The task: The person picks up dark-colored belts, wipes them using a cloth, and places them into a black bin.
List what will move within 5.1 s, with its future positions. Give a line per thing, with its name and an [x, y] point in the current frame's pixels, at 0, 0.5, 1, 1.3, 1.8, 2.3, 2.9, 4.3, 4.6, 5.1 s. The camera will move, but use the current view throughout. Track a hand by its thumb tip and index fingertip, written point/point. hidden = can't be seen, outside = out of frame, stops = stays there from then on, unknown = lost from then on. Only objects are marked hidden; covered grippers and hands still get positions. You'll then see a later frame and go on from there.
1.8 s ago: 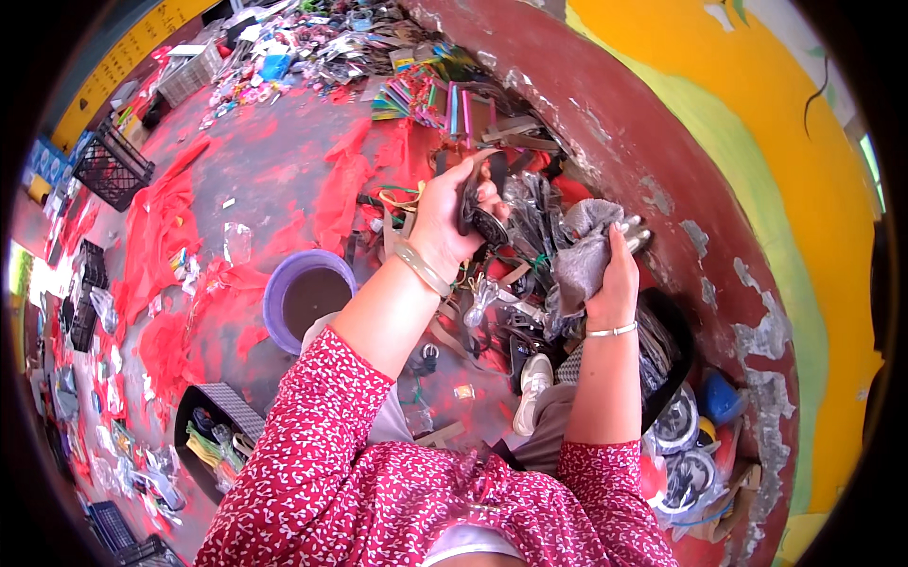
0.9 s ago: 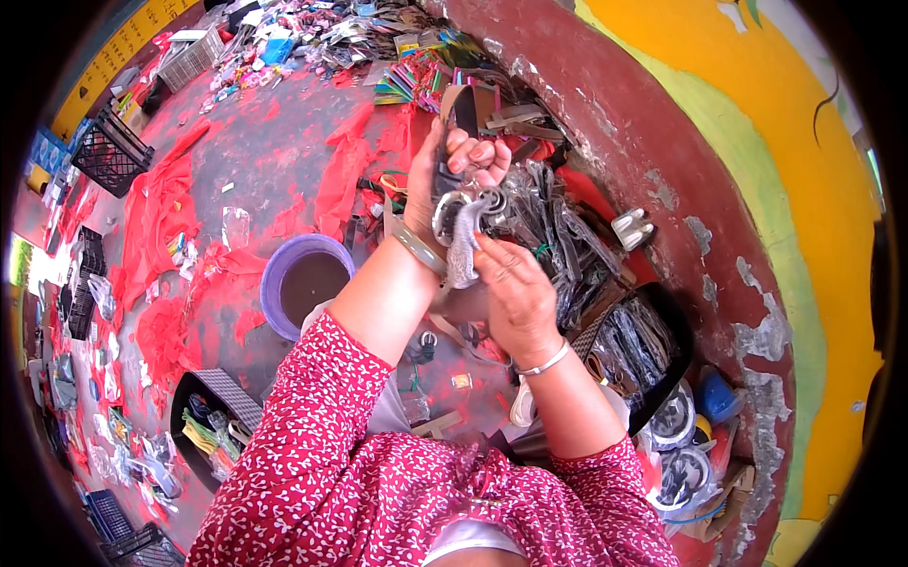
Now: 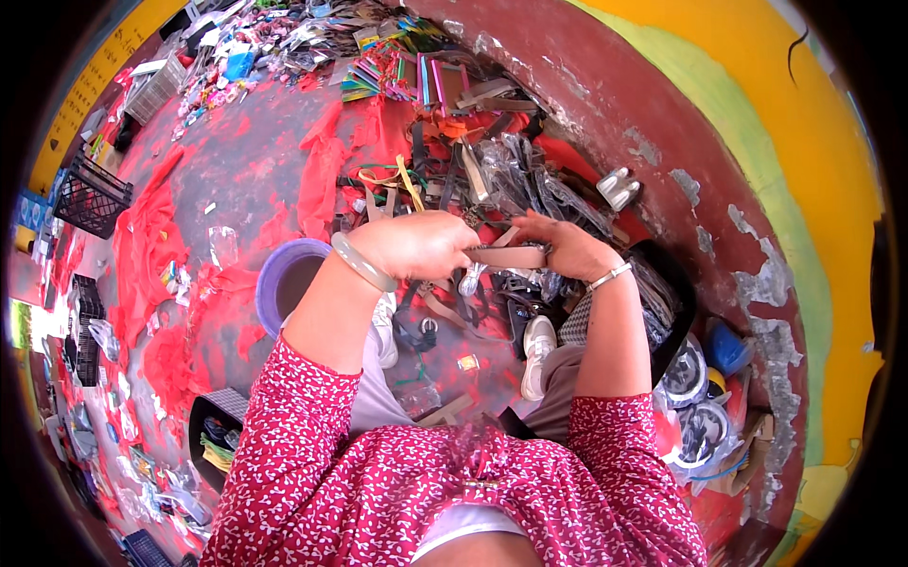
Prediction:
black belt with tan underside: [504, 257] [477, 212] [519, 156] [534, 181] [456, 143] [427, 145] [464, 155] [468, 152] [507, 170] [556, 200]
left hand: [464, 260]/[461, 258] [415, 199]/[416, 204] [520, 190]/[519, 172] [538, 222]/[520, 175] [467, 124]/[468, 112] [397, 99]/[422, 96] [451, 109]/[486, 119] [439, 103]/[479, 127] [499, 132]/[527, 173] [546, 186]/[550, 215]
right hand: [549, 250]/[520, 227] [543, 232]/[542, 220] [551, 173]/[558, 151] [556, 175]/[563, 153] [529, 205]/[534, 180] [461, 248]/[462, 231] [531, 197]/[502, 191] [535, 208]/[514, 193] [556, 185]/[520, 185] [627, 174]/[578, 164]

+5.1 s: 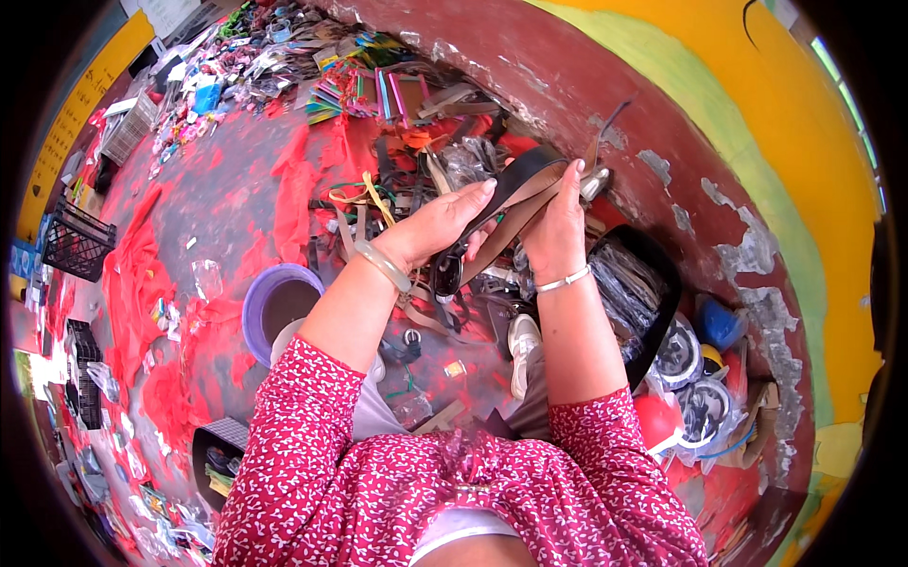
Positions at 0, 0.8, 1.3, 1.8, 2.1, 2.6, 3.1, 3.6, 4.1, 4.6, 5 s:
black belt with tan underside: [508, 198] [532, 233] [517, 227] [478, 248] [478, 249] [473, 249] [463, 178] [483, 146] [646, 275] [613, 293] [607, 291]
left hand: [493, 186]/[504, 214] [515, 235]/[524, 247] [506, 224]/[503, 255] [488, 213]/[498, 236] [496, 206]/[505, 229] [486, 193]/[501, 219] [480, 182]/[489, 179] [502, 173]/[518, 153] [543, 246]/[550, 245] [513, 263]/[517, 264] [506, 275]/[509, 275]
right hand: [579, 163]/[529, 159] [605, 163]/[576, 138] [567, 172]/[571, 146] [543, 207]/[515, 173] [535, 203]/[509, 172] [521, 198]/[504, 157] [500, 184]/[502, 169] [508, 209]/[512, 194] [657, 308]/[658, 301] [624, 314]/[621, 311] [624, 311]/[624, 309]

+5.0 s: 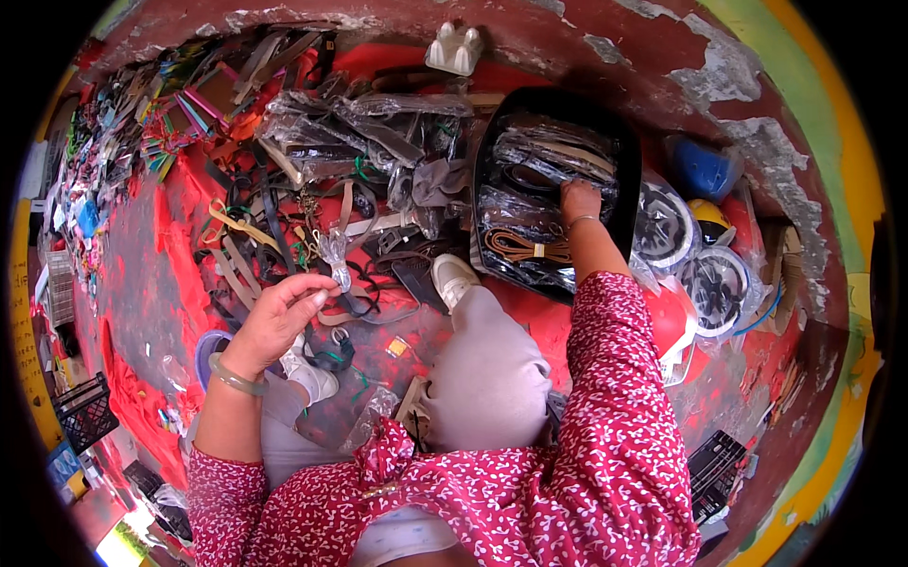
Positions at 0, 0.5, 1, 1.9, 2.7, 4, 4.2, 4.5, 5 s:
grey wiping cloth: [438, 181] [438, 181] [438, 181] [438, 181] [438, 181] [438, 181] [438, 181] [432, 180] [334, 111]
dark teal belt with metal eyelets: [277, 227] [277, 227] [277, 227] [277, 227] [200, 180] [163, 247] [163, 248] [174, 250] [192, 253]
left hand: [321, 296]/[334, 284] [315, 304]/[325, 295] [86, 303]/[98, 299] [89, 382]/[94, 373] [107, 355]/[154, 341] [96, 356]/[114, 336] [100, 361]/[120, 343] [105, 347]/[126, 329] [108, 348]/[115, 313]
right hand: [569, 195]/[568, 191] [562, 203]/[558, 195] [537, 168]/[542, 163] [280, 283]/[281, 284] [119, 102]/[113, 118] [375, 263]/[383, 254] [399, 205]/[418, 183] [435, 200]/[447, 181] [355, 54]/[356, 51]

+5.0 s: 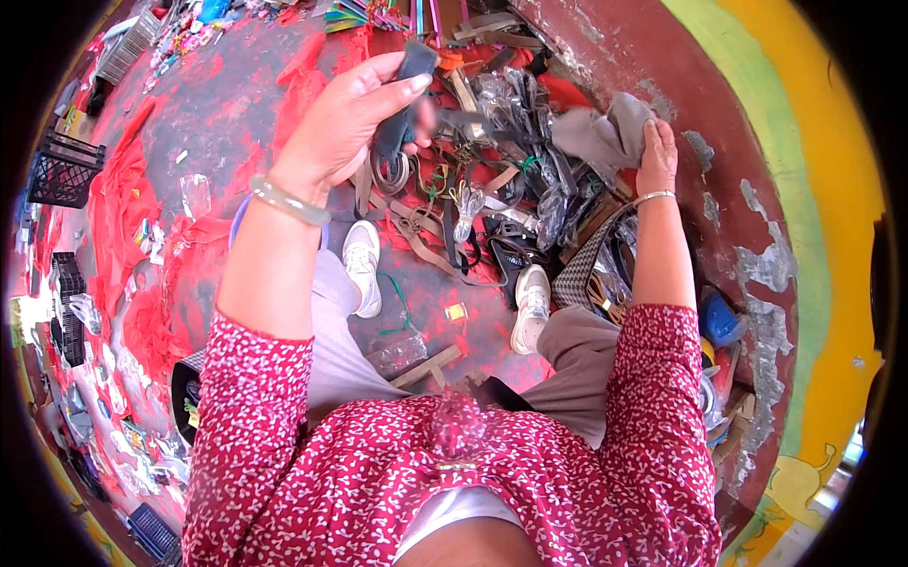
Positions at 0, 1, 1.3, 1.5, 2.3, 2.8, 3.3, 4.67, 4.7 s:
grey wiping cloth: [603, 135] [453, 207] [471, 220] [466, 213] [471, 211] [457, 224] [475, 210] [493, 252] [490, 246]
dark teal belt with metal eyelets: [404, 106] [445, 157] [472, 104] [478, 91] [455, 87] [398, 93] [449, 83] [425, 97] [434, 94]
left hand: [422, 79]/[439, 71] [440, 195]/[448, 166] [454, 82]/[464, 65] [491, 82]/[520, 100] [410, 18]/[464, 35] [313, 20]/[335, 16] [385, 28]/[462, 38] [343, 5]/[400, 13] [349, 4]/[418, 17]
right hand: [645, 124]/[641, 120] [463, 200]/[460, 182] [486, 158]/[467, 152] [492, 122]/[472, 108] [476, 154]/[466, 158] [467, 184]/[465, 179] [502, 140]/[478, 164] [491, 203]/[478, 214] [494, 193]/[479, 205]

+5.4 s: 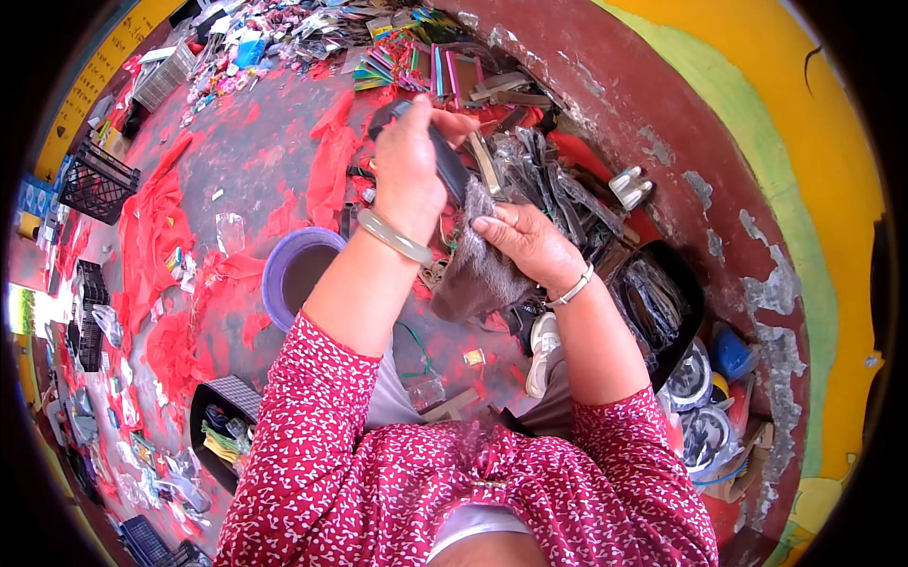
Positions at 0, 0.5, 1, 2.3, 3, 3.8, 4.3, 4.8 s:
grey wiping cloth: [477, 262] [490, 287] [499, 252] [483, 237] [489, 271] [495, 228] [471, 252] [470, 291]
dark teal belt with metal eyelets: [445, 163] [431, 170] [479, 145] [457, 116] [433, 161] [461, 153] [451, 161] [412, 179]
left hand: [420, 99]/[452, 122] [365, 86]/[389, 94] [416, 97]/[469, 129] [467, 123]/[480, 132] [388, 96]/[393, 97] [492, 146]/[515, 166] [429, 107]/[448, 122] [345, 91]/[361, 97]
right hand: [477, 223]/[473, 242] [494, 260]/[488, 274] [524, 209]/[504, 216] [494, 198]/[480, 207] [491, 247]/[500, 258] [500, 197]/[490, 209] [475, 215]/[470, 235] [474, 271]/[480, 282]

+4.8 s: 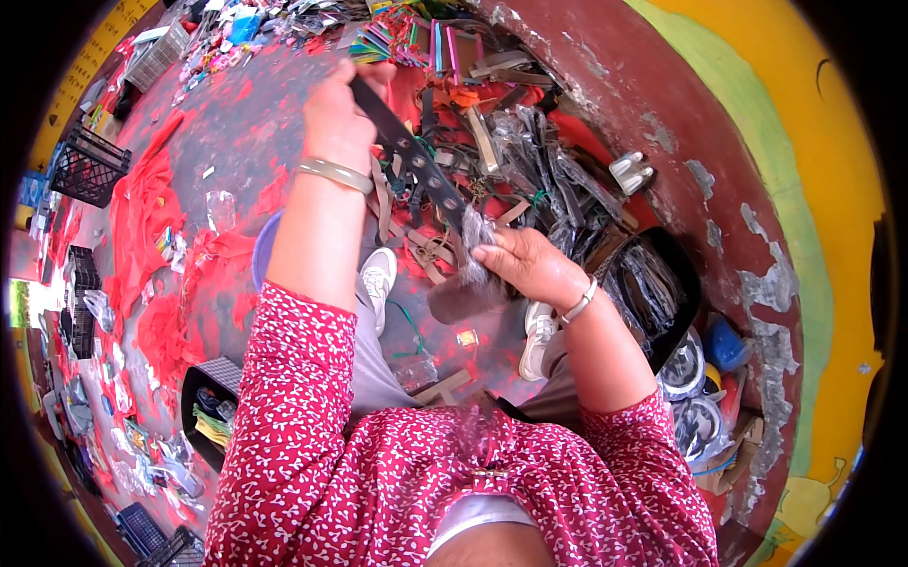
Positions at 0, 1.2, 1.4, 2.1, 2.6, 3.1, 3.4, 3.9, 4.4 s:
grey wiping cloth: [470, 272] [537, 247] [522, 265] [626, 242] [532, 150] [506, 185] [524, 189] [521, 177] [506, 183]
dark teal belt with metal eyelets: [411, 153] [515, 163] [503, 190] [344, 106] [466, 132] [466, 114] [463, 92] [507, 97] [511, 79]
left hand: [343, 61]/[361, 67] [489, 173]/[518, 123] [492, 176]/[493, 166] [326, 61]/[357, 81] [434, 59]/[510, 73] [523, 122]/[536, 120] [474, 75]/[498, 71] [526, 115]/[544, 106] [529, 103]/[552, 110]
right hand: [474, 252]/[480, 264] [553, 209]/[532, 226] [538, 227]/[522, 245] [684, 210]/[665, 189] [573, 163]/[545, 133] [520, 159]/[505, 155] [518, 171]/[506, 165] [535, 155]/[521, 143] [519, 155]/[510, 139]

